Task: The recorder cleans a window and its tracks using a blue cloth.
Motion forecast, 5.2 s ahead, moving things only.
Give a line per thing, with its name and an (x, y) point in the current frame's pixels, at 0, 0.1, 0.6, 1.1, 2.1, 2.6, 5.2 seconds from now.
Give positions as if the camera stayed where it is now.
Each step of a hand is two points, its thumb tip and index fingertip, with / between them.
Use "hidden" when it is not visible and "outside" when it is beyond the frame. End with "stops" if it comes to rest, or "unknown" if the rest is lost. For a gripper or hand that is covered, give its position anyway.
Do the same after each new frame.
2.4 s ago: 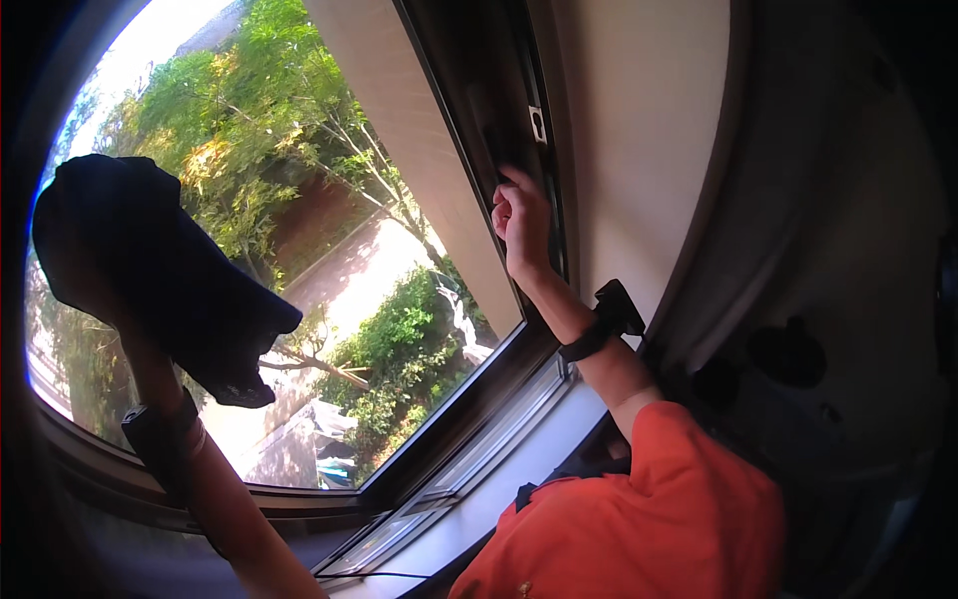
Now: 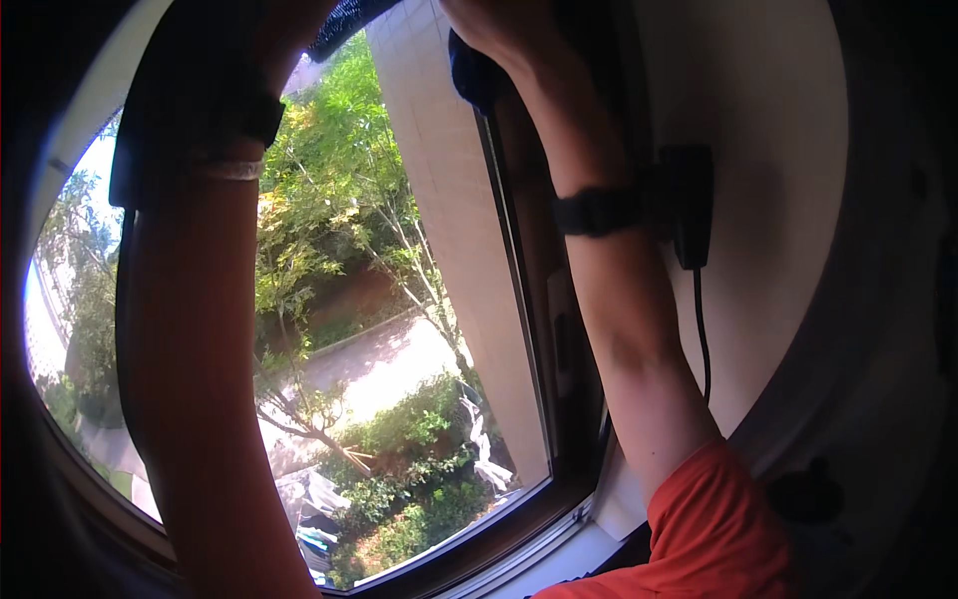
blue cloth: (461, 52) (411, 38) (508, 243) outside hidden outside hidden
left hand: outside outside (505, 286)/(515, 201) unknown
right hand: outside (445, 15)/outside (494, 313)/(527, 260) outside unknown

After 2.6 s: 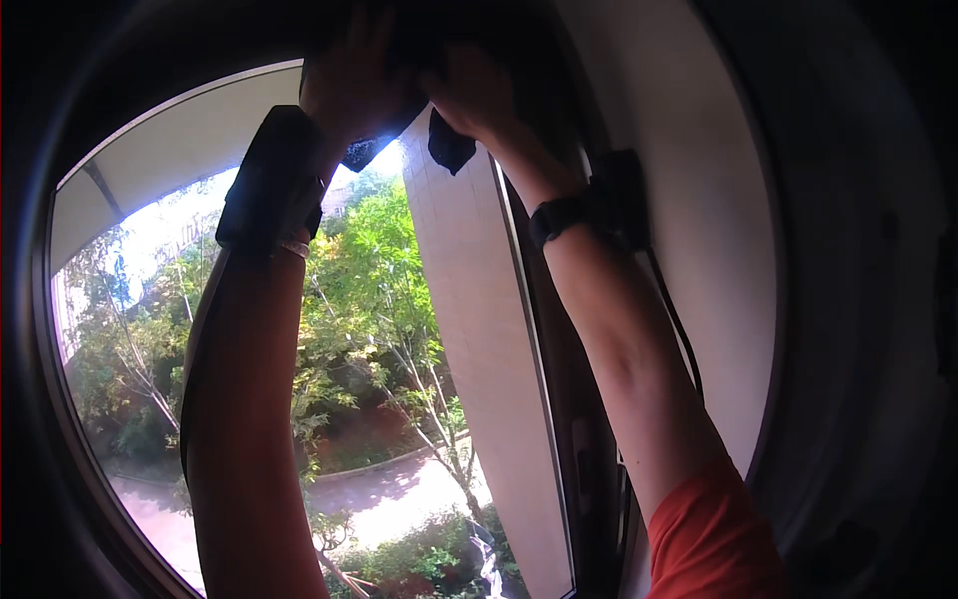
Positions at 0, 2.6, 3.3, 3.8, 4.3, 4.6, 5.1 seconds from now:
blue cloth: (404, 82) hidden (482, 573) outside outside outside outside
dark-framed sliding window sash: (329, 359) (329, 359) (329, 359) (329, 359) (445, 588) (386, 586) (668, 595)

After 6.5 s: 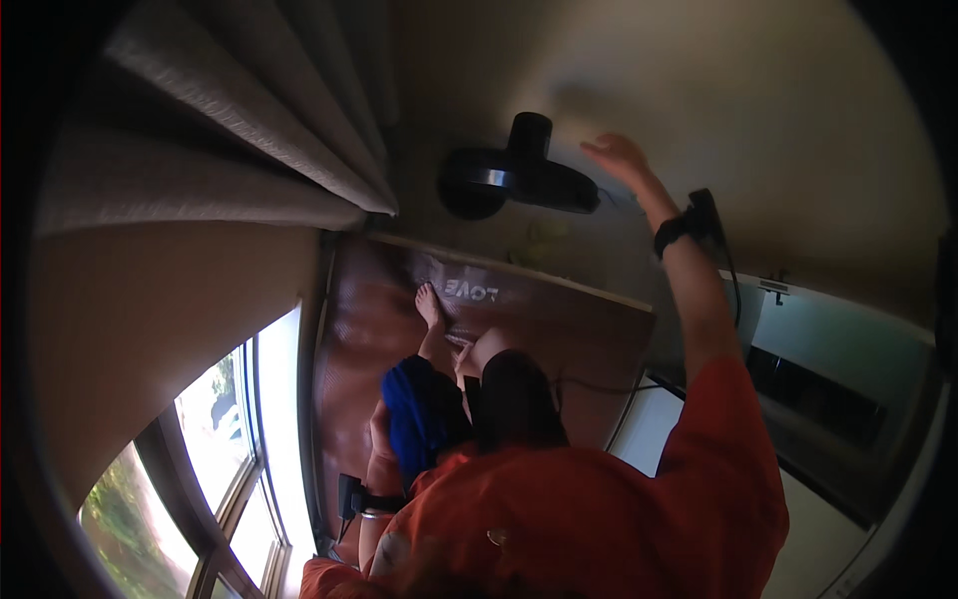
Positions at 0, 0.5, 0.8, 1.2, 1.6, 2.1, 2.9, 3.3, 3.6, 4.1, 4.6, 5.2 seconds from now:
blue cloth: (416, 412) (460, 427) (479, 428) (482, 428) (480, 429) (481, 426) (496, 419) (500, 414) (501, 419) (507, 432) stops
black pedestal fan: (524, 177) (517, 181) (527, 181) (518, 178) (535, 186) (536, 178) (538, 162) (523, 163) (528, 165) (538, 157) (538, 156) (548, 159)
left hand: (382, 393)/(415, 381) (423, 421)/(447, 410) (446, 429)/(470, 416) (450, 429)/(477, 416) (447, 425)/(476, 413) (446, 422)/(475, 410) (461, 418)/(480, 400) (468, 418)/(485, 399) (471, 425)/(485, 405) (472, 439)/(493, 421) (473, 445)/(494, 430) (480, 436)/(497, 423)
right hand: (579, 144)/(597, 137) (514, 126)/(563, 118) (522, 130)/(563, 120) (515, 118)/(518, 126) (540, 124)/(549, 134) (557, 125)/(562, 135) (536, 112)/(554, 104) (511, 150)/(513, 103) (518, 132)/(523, 104) (574, 120)/(561, 132) (560, 130)/(541, 133) (573, 129)/(558, 135)

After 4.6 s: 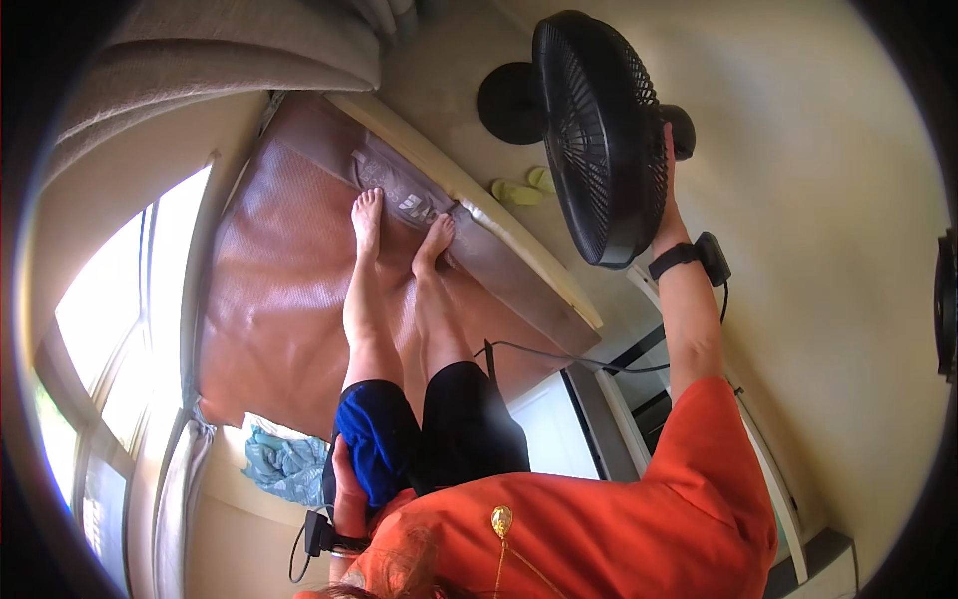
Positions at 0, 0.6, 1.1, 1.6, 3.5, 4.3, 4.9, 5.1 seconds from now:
blue cloth: (374, 437) (379, 438) (382, 439) (380, 439) (434, 458) (450, 461) (433, 456) (406, 465)
black pedestal fan: (603, 142) (612, 158) (626, 192) (631, 229) (630, 223) (648, 208) (610, 189) (610, 189)
left hand: (335, 432)/(365, 419) (344, 431)/(370, 419) (344, 432)/(372, 419) (343, 429)/(372, 414) (407, 450)/(430, 439) (421, 455)/(444, 444) (406, 452)/(429, 436) (379, 462)/(399, 443)
right hand: (657, 132)/(629, 115) (675, 147)/(648, 135) (686, 162)/(658, 171) (685, 202)/(656, 207) (706, 201)/(705, 173) (722, 234)/(721, 212) (713, 266)/(705, 241) (648, 348)/(634, 331)

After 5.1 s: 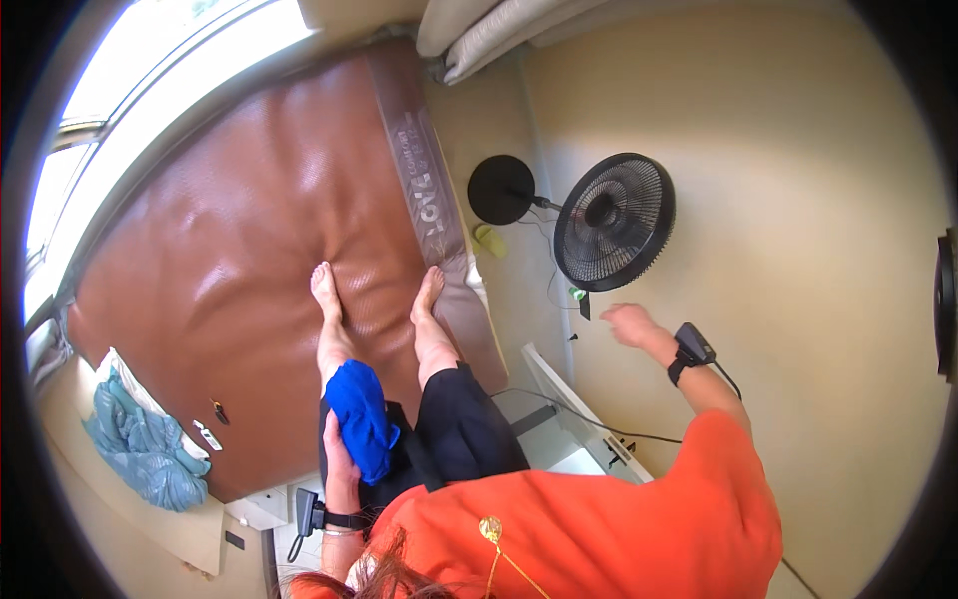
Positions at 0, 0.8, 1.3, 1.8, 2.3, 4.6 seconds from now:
blue cloth: (362, 419) (69, 184) hidden hidden hidden hidden
right hand: (617, 328)/(605, 318) (190, 69)/(200, 65) unknown

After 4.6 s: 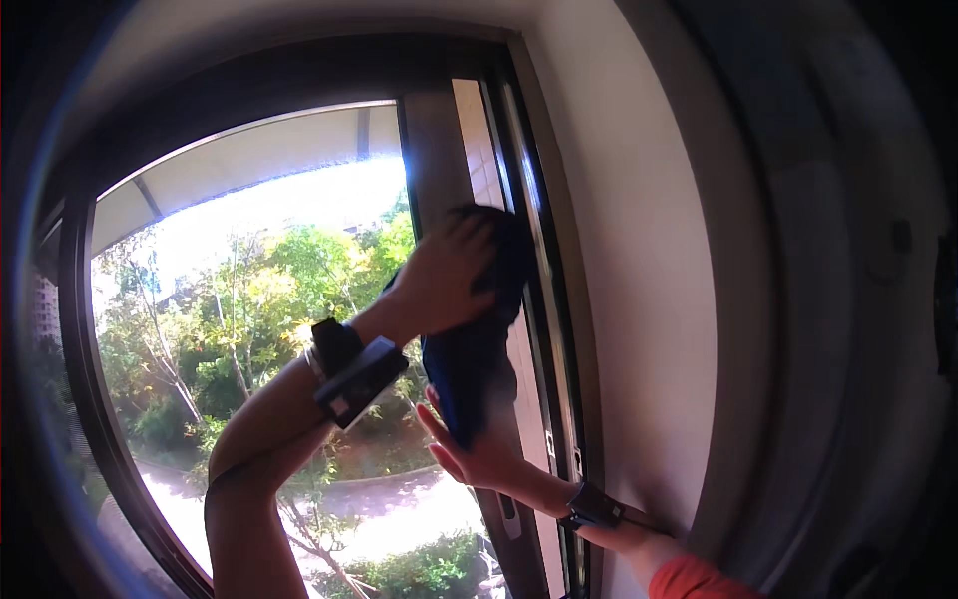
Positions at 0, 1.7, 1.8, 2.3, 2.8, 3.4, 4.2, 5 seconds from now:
blue cloth: (473, 329) (398, 508) (418, 513) (602, 308) (628, 156) (564, 516) outside outside
left hand: (491, 295)/(490, 243) (378, 538)/(390, 508) (388, 543)/(399, 507) (594, 442)/(627, 433) (612, 326)/(638, 300) (600, 569)/(604, 547) outside outside
right hand: (439, 447)/(426, 408) (462, 523)/(452, 521) (468, 530)/(456, 533) (576, 183)/(569, 154) (572, 83)/(554, 70) (546, 448)/(496, 416) (484, 593)/(502, 564) outside/(359, 588)

